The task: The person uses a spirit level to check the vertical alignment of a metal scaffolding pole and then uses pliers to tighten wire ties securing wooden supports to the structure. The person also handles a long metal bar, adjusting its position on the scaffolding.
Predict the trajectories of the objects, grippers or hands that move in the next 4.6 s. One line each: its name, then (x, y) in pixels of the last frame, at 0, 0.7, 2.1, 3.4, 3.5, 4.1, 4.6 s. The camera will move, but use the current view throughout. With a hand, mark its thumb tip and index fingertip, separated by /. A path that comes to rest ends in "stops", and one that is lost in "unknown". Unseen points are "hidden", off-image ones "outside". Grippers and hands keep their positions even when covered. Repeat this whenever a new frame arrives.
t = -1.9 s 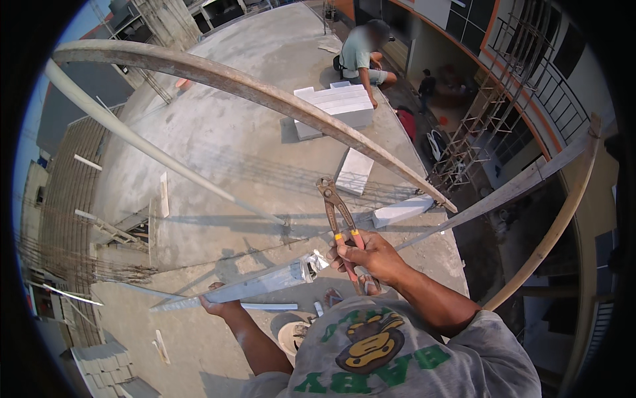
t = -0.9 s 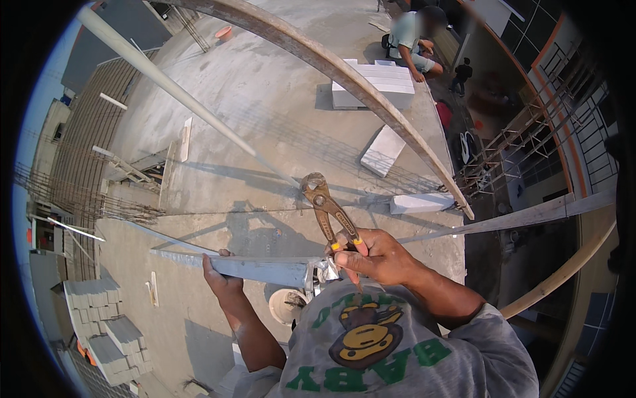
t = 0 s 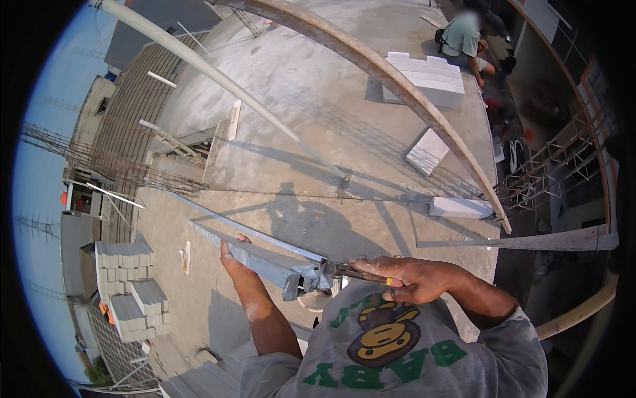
rusty pincer pliers with red and yellow grips: (360, 274) (369, 271) (376, 263) (378, 267) (378, 267) (360, 271) (363, 264)
long blue-grey metal bar: (256, 261) (263, 259) (265, 249) (269, 249) (268, 249) (258, 256) (259, 246)
left hand: (220, 243)/(231, 238) (223, 240)/(234, 236) (228, 233)/(239, 231) (231, 234)/(245, 231) (231, 233)/(243, 230) (220, 238)/(231, 232) (222, 235)/(235, 227)
right hand: (386, 298)/(354, 264) (396, 297)/(367, 268) (396, 278)/(396, 268) (390, 286)/(372, 260) (387, 285)/(374, 264) (366, 285)/(359, 270) (367, 285)/(360, 262)

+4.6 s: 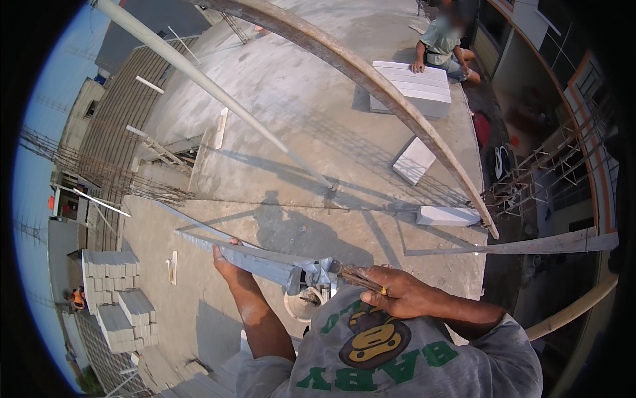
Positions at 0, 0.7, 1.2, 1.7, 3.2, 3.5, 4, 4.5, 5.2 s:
rusty pincer pliers with red and yellow grips: (358, 278) (355, 274) (354, 271) (369, 266) (346, 268) (349, 261) (378, 268) (378, 269) (349, 270)
long blue-grey metal bar: (250, 261) (248, 259) (249, 260) (256, 255) (269, 277) (274, 270) (288, 264) (289, 261) (261, 255)
left hand: (211, 248)/(224, 240) (209, 249)/(225, 240) (209, 247)/(224, 239) (217, 246)/(230, 237) (252, 273)/(266, 260) (249, 267)/(265, 254) (259, 256)/(269, 252) (275, 255)/(284, 252) (265, 251)/(277, 250)
right hand: (362, 298)/(354, 275) (355, 292)/(356, 278) (359, 283)/(364, 273) (374, 283)/(375, 271) (348, 295)/(357, 279) (346, 285)/(352, 275) (391, 288)/(394, 272) (387, 289)/(392, 274) (361, 284)/(362, 259)

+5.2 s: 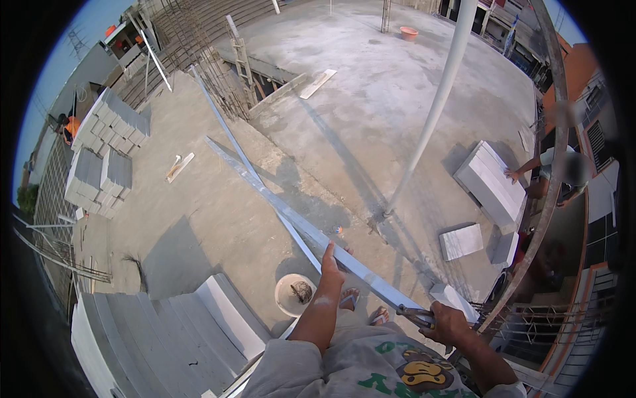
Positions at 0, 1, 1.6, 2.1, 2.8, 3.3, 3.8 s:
rusty pincer pliers with red and yellow grips: (417, 315) (421, 299) (446, 349) hidden hidden hidden hidden
long blue-grey metal bar: (320, 241) (307, 229) (545, 358) (555, 350) (558, 346) (542, 379) (549, 375)
left hand: (329, 241)/(337, 245) (329, 244)/(333, 203) (562, 374)/(576, 315) (539, 375)/(547, 354) (524, 368)/(530, 346) (517, 366)/(511, 361) (521, 363)/(531, 350)
right hand: (421, 333)/(434, 313) (412, 309)/(430, 296) (439, 354)/(441, 354) unknown

